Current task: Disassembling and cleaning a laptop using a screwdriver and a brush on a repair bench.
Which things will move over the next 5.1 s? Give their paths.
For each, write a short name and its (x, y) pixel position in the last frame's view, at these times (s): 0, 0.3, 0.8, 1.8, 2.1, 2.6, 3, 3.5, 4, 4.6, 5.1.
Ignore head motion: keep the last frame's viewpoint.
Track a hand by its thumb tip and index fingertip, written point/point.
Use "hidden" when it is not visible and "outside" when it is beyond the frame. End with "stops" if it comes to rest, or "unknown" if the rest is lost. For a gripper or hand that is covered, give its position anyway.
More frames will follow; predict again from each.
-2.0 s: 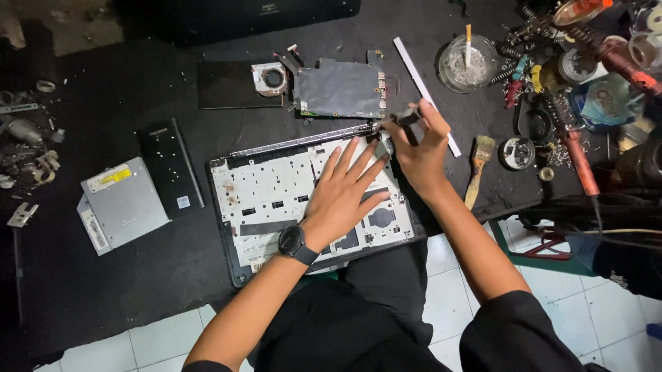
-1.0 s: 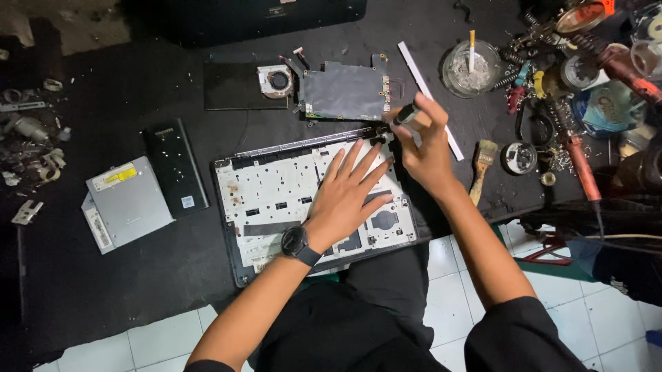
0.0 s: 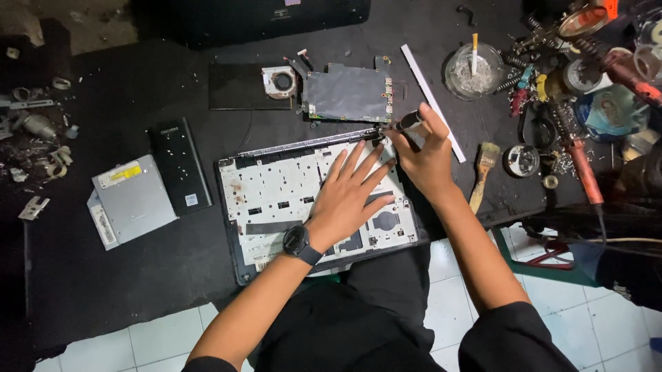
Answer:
black and white screwdriver: (407, 122) (403, 122) (410, 117) (408, 116) (400, 119) (406, 120) (403, 119) (414, 126) (376, 236) (345, 256) (251, 153)
left hand: (396, 197)/(394, 161) (396, 197)/(393, 163) (397, 200)/(390, 163) (148, 227)/(154, 226) (142, 193)/(146, 192) (158, 133)/(154, 140) (163, 137)/(158, 145) (166, 141)/(164, 144) (271, 239)/(291, 235) (252, 253)/(279, 236) (232, 232)/(247, 218)
right hand: (392, 133)/(424, 105) (396, 134)/(418, 107) (402, 130)/(429, 102) (399, 133)/(418, 103) (399, 127)/(412, 110) (407, 129)/(414, 112) (398, 127)/(414, 109) (406, 136)/(430, 123) (344, 237)/(431, 239) (297, 259)/(319, 230) (237, 158)/(256, 133)

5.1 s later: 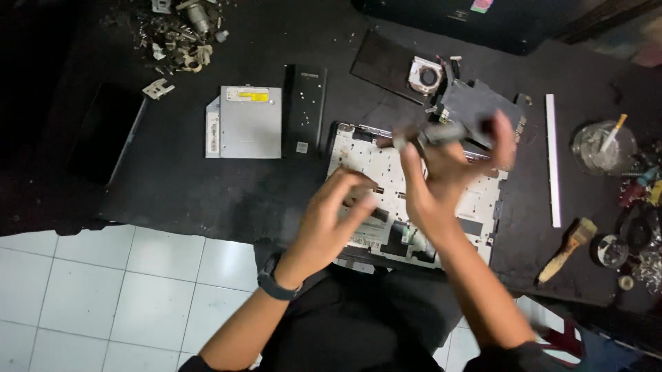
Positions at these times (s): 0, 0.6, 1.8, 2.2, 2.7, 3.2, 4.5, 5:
black and white screwdriver: (443, 134) (370, 107) (360, 115) (360, 112) (360, 113) (358, 113) (358, 114) (354, 118)
left hand: (373, 198)/(376, 190) (389, 203)/(377, 174) (388, 202)/(379, 174) (386, 203)/(379, 173) (387, 203)/(378, 176) (386, 201)/(377, 177) (385, 202)/(375, 176) (388, 202)/(376, 172)
right hand: (406, 132)/(488, 121) (366, 120)/(390, 87) (355, 130)/(373, 96) (354, 128)/(376, 93) (347, 126)/(371, 88) (351, 127)/(372, 91) (347, 131)/(374, 96) (348, 129)/(361, 101)

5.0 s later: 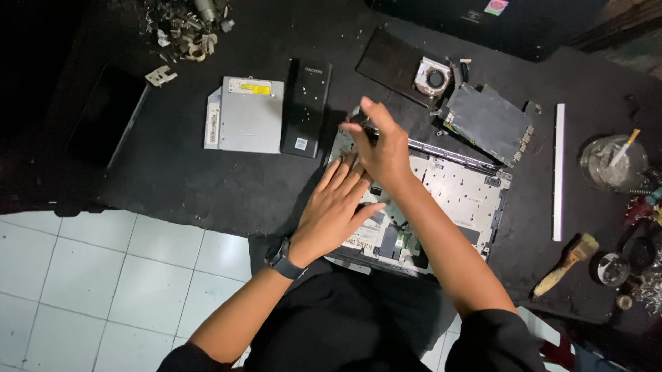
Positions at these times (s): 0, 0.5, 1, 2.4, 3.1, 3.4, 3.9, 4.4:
black and white screwdriver: (358, 117) (355, 117) (583, 206) (523, 245) stops
wooden-handled paintbrush: (567, 263) (567, 263) (567, 263) (573, 266) (452, 246) (474, 204) (503, 202) (482, 287)
left hand: (384, 206)/(375, 174) (387, 208)/(378, 177) (386, 214)/(391, 172) (381, 209)/(393, 176) (380, 201)/(392, 181) (383, 205)/(391, 183) stops
right hand: (350, 128)/(365, 100) (345, 130)/(354, 105) (532, 211)/(631, 199) (569, 284)/(581, 297) (470, 244)/(471, 246) (490, 208)/(501, 201) (507, 215)/(522, 206) (486, 286)/(491, 284)

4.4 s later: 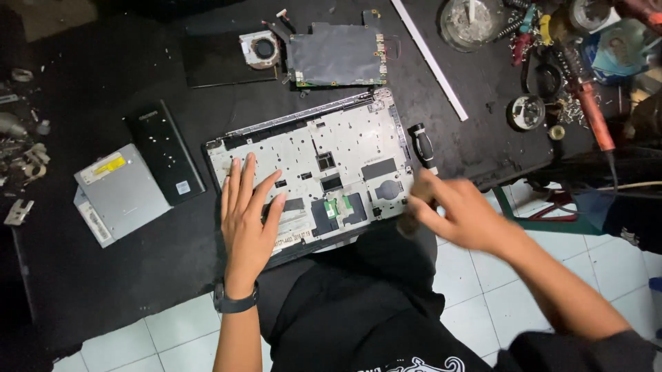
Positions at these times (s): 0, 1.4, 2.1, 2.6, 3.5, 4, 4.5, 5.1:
wooden-handled paintbrush: (417, 204) (319, 226) (255, 269) (248, 141) (212, 159) (279, 164) (374, 131) (389, 203)
left hand: (283, 194)/(281, 173) (246, 197)/(256, 170) (172, 274)/(182, 257) (275, 233)/(245, 198) (252, 247)/(228, 208) (245, 254)/(243, 233) (329, 279)/(327, 264) (341, 278)/(313, 289)
right hand: (413, 203)/(419, 198) (324, 261)/(329, 257) (254, 274)/(258, 268) (249, 147)/(258, 145) (201, 176)/(202, 157) (277, 175)/(281, 171) (398, 140)/(387, 135) (394, 210)/(383, 206)

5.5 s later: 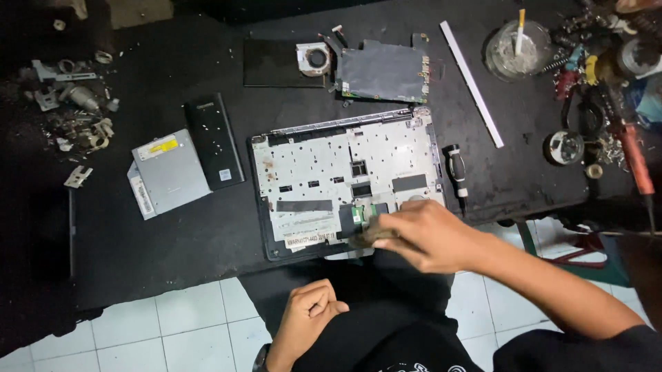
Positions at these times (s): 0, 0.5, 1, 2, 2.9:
wooden-handled paintbrush: (374, 235) (392, 194) (491, 145) (479, 162) (479, 162)
left hand: (347, 302)/(310, 308) (345, 297)/(317, 305) (322, 281)/(324, 272) (275, 291)/(265, 286) (276, 287)/(255, 284)
right hand: (382, 240)/(377, 240) (416, 202)/(417, 206) (500, 180)/(491, 160) (427, 272)/(426, 265) (407, 264)/(404, 264)

